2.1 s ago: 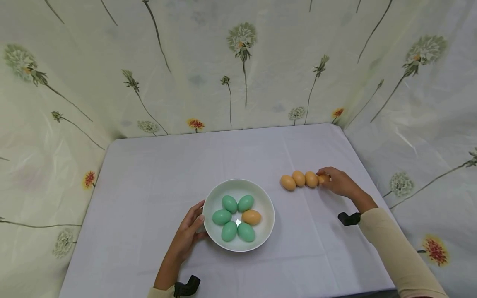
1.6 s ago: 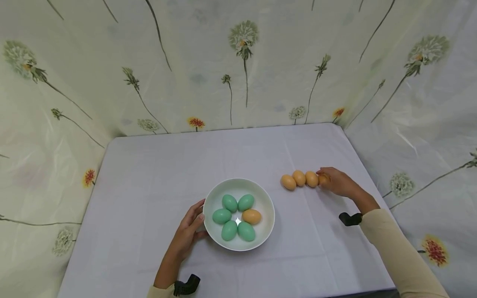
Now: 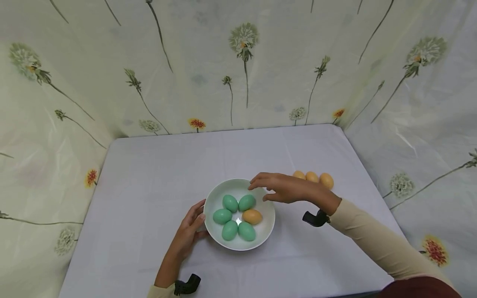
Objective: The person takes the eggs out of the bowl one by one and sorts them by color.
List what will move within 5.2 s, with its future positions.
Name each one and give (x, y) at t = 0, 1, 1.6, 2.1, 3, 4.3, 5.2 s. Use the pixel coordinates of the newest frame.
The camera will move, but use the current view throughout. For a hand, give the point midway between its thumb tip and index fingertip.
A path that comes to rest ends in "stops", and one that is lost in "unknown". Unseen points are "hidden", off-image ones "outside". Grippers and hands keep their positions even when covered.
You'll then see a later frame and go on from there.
orange egg: (253, 217) (251, 217) (250, 219) (251, 218) (283, 181) (343, 176) (337, 181)
right hand: (266, 194) (256, 215) (256, 220) (258, 220) (287, 184) (342, 173) (336, 178)

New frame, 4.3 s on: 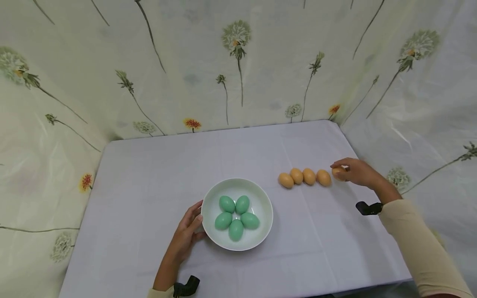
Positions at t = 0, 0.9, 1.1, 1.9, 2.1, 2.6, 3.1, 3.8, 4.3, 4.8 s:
right hand: (338, 169) (333, 175) (332, 175) (330, 170) (323, 166) (281, 172) (249, 186) (235, 200) (235, 207) (234, 209)

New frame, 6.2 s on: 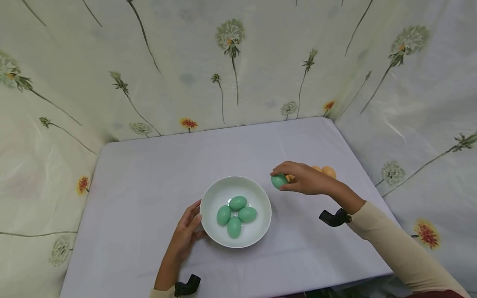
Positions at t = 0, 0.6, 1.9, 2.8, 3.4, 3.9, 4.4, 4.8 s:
green egg: (279, 180) (296, 190) (295, 198) stops
right hand: (284, 182) (300, 189) (298, 197) (292, 180) (260, 183) (241, 191) (241, 197) (242, 200)

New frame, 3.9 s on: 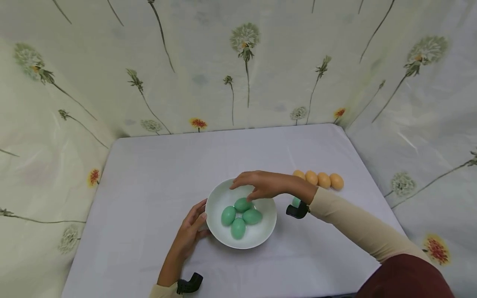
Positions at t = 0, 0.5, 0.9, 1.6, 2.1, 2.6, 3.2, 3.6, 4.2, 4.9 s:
green egg: (243, 204) (243, 204) (243, 204) (241, 205) (240, 202) (250, 194) (279, 186) (303, 186) (314, 192) (312, 199)
right hand: (249, 193) (248, 199) (248, 201) (247, 206) (247, 204) (256, 195) (283, 187) (306, 186) (317, 191) (315, 196)

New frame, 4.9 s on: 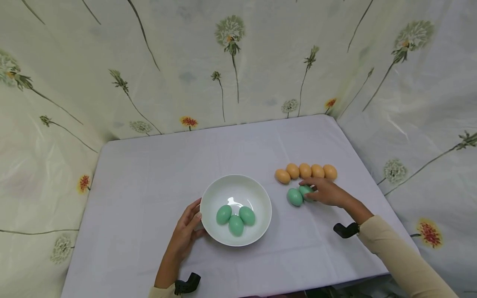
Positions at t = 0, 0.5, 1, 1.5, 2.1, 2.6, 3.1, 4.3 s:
green egg: (247, 215) (247, 215) (247, 215) (247, 215) (247, 215) (247, 215) (245, 216) (260, 196)
right hand: (309, 189) (310, 189) (315, 184) (294, 178) (263, 192) (252, 209) (251, 217) (264, 197)

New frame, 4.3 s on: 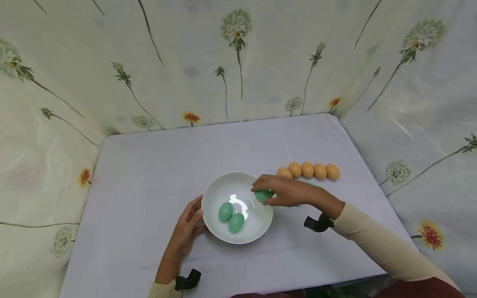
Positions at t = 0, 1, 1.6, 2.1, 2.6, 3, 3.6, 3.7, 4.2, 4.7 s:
green egg: (263, 195) (324, 176) (323, 184) (322, 188) stops
right hand: (267, 196) (325, 176) (323, 183) (323, 186) (323, 187) (324, 185) (302, 173) (294, 174) (256, 184) (237, 199)

